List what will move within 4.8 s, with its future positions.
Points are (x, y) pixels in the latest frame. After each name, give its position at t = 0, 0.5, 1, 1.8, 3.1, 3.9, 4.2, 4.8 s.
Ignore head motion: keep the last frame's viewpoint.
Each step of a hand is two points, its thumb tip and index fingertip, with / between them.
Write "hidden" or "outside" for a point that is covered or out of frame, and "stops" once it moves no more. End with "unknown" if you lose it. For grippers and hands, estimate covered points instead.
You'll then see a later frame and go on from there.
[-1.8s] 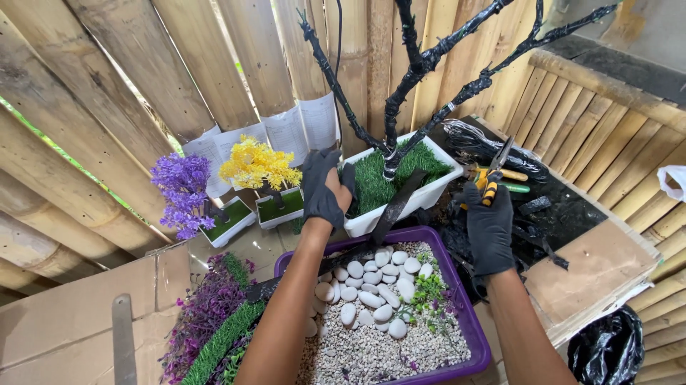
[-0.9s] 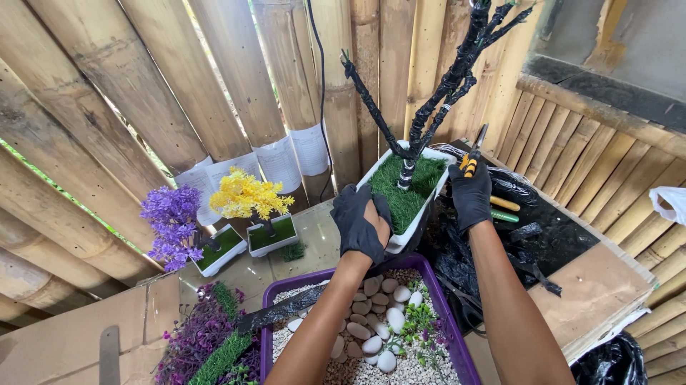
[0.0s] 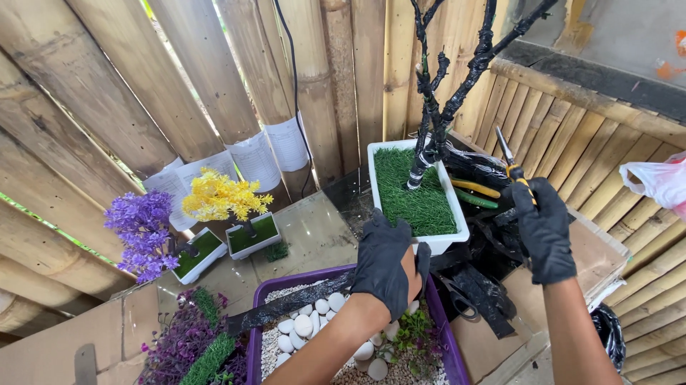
white planter with artificial grass and black-wrapped tree: (414, 182) (423, 179) (428, 175) (427, 174) (427, 170) stops
needle-nose pliers with orange and black handles: (514, 172) (471, 203) (471, 191) (471, 192) (461, 187) (460, 180) (459, 178) (454, 178)
left hand: (422, 241)/(400, 224) (417, 174)/(415, 159) (420, 167)/(415, 156) (422, 166)/(417, 155) (427, 164)/(418, 152) (426, 148)/(414, 139) (428, 151)/(416, 145) (434, 153)/(422, 152)
right hand: (514, 184)/(509, 191) (480, 218)/(489, 207) (478, 211)/(487, 196) (476, 210)/(488, 189) (458, 205)/(459, 180) (458, 200)/(464, 182) (456, 197)/(462, 175) (472, 200)/(469, 182)

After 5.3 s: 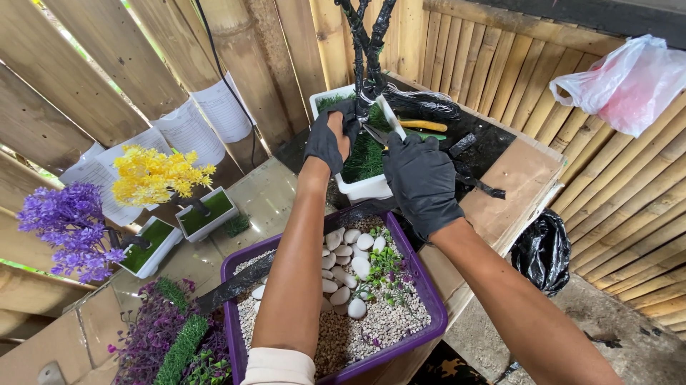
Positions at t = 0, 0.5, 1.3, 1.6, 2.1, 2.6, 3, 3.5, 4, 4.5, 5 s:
white planter with artificial grass and black-wrapped tree: (361, 128) (359, 133) (351, 141) (352, 144) (352, 139) (346, 138) (347, 137) (350, 138) (350, 133) (354, 136) (354, 138)
needle-nose pliers with orange and black handles: (384, 141) (389, 151) (442, 149) (428, 136) (421, 138) (424, 138) (421, 135) (426, 134) (430, 131) (409, 145) (410, 146)
left hand: (357, 123)/(347, 127) (355, 125)/(346, 126) (349, 135)/(340, 118) (342, 130)/(335, 122) (344, 124)/(335, 121) (331, 119)/(327, 116) (327, 118)/(319, 109) (331, 122)/(330, 119) (340, 129)/(337, 117) (345, 124)/(344, 122) (344, 122)/(340, 124)
right hand: (390, 157)/(403, 144) (393, 163)/(403, 142) (440, 150)/(452, 152) (429, 139)/(439, 146) (422, 142)/(432, 146) (423, 146)/(432, 147) (421, 145)/(429, 148) (423, 143)/(432, 149) (425, 143)/(417, 155) (390, 165)/(404, 158) (392, 162)/(404, 156)

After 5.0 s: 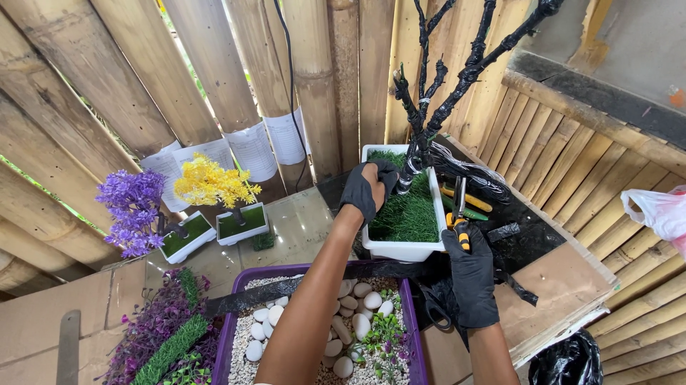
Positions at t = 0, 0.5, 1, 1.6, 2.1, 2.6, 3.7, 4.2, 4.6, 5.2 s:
white planter with artificial grass and black-wrapped tree: (402, 190) (404, 194) (412, 195) (419, 201) (421, 210) (421, 212) (421, 211) stops
needle-nose pliers with orange and black handles: (458, 217) (464, 217) (491, 212) (500, 186) (498, 172) (518, 176) (495, 248) (430, 256) (446, 267) (424, 248)
left hand: (396, 172)/(391, 172) (384, 167)/(382, 146) (383, 189)/(384, 161) (399, 202)/(379, 184) (409, 237)/(400, 210) (419, 245)/(411, 226) (415, 195)/(414, 190) (414, 200)/(417, 191) (409, 199)/(418, 194) (411, 200)/(406, 182)
right hand: (433, 228)/(448, 225) (439, 228)/(453, 226) (468, 221)/(483, 222) (484, 193)/(494, 192) (505, 183)/(498, 182) (510, 180)/(518, 191) (518, 258)/(490, 272) (452, 271)/(429, 265) (468, 284)/(439, 283) (444, 262)/(423, 269)

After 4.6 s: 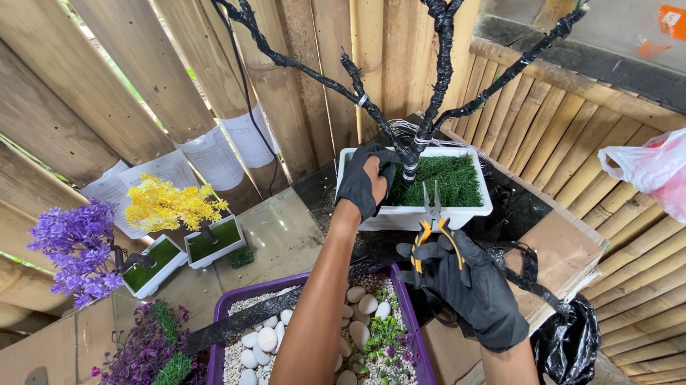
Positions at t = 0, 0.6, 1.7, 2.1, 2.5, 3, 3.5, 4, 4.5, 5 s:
needle-nose pliers with orange and black handles: (434, 222) (411, 210) (409, 212) (408, 211) (411, 211) (414, 204) (414, 207) (411, 207) stops
left hand: (390, 165)/(398, 159) (392, 166)/(384, 150) (397, 168)/(392, 155) (398, 169)/(395, 157) (400, 170)/(398, 159) (406, 162)/(399, 149) (414, 154)/(403, 154) (409, 150)/(398, 151) (407, 151)/(396, 143) (408, 147)/(396, 142)
right hand: (457, 235)/(429, 239) (431, 220)/(412, 230) (418, 221)/(405, 233) (419, 220)/(406, 241) (422, 218)/(406, 222) (425, 200)/(401, 215) (420, 204)/(400, 224) (418, 206)/(397, 224) (417, 208)/(394, 223) (418, 212)/(393, 223)

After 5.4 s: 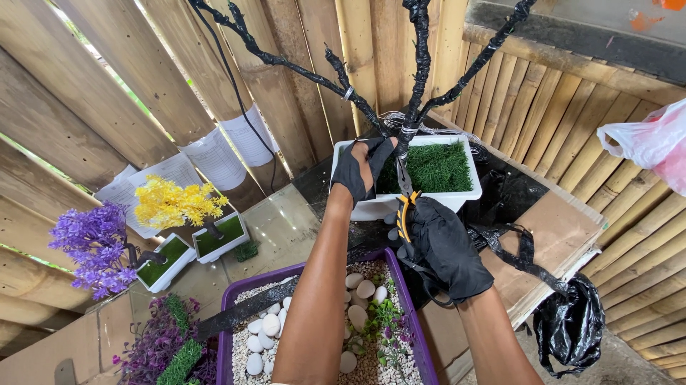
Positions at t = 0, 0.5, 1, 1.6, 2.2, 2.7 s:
left hand: (392, 145)/(387, 137) (394, 142)/(392, 139) (396, 140)/(394, 141) (399, 141)/(392, 137) (400, 141)/(392, 132) (401, 140)/(398, 151)
right hand: (430, 195)/(402, 204) (430, 193)/(399, 202) (429, 190)/(398, 205) (424, 192)/(403, 205) (414, 192)/(398, 206) (415, 196)/(394, 215)

